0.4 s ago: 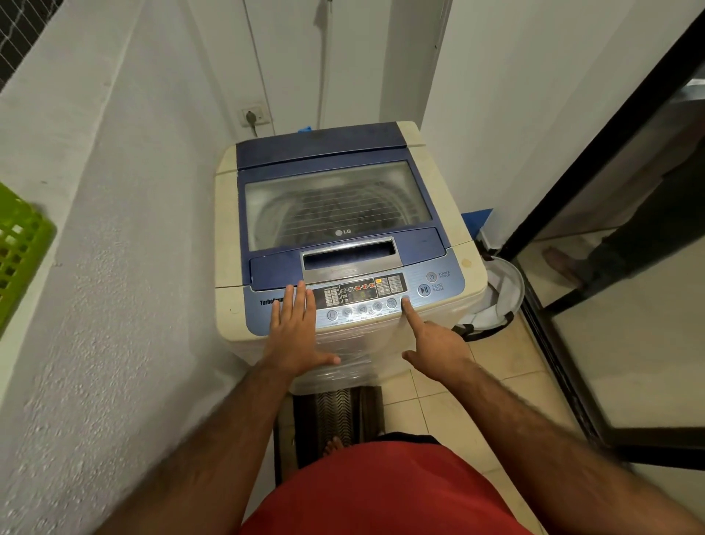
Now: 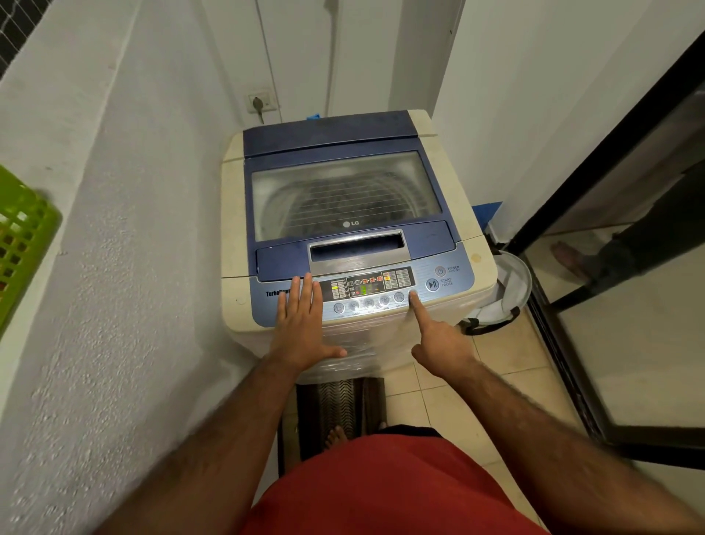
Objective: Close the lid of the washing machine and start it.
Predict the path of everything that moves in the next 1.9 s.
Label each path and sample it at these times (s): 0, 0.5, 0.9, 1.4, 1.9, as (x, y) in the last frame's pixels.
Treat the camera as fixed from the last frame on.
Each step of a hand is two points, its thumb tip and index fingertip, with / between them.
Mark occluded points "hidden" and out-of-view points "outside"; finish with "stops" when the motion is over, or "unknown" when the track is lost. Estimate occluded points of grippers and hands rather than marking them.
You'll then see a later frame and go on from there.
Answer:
left hand: (351, 352)/(314, 279) (357, 350)/(318, 280) (375, 344)/(345, 273) (376, 339)/(345, 271) (374, 338)/(341, 270)
right hand: (424, 346)/(418, 289) (414, 346)/(421, 295) (435, 335)/(442, 283) (448, 332)/(438, 279) (427, 320)/(426, 289)

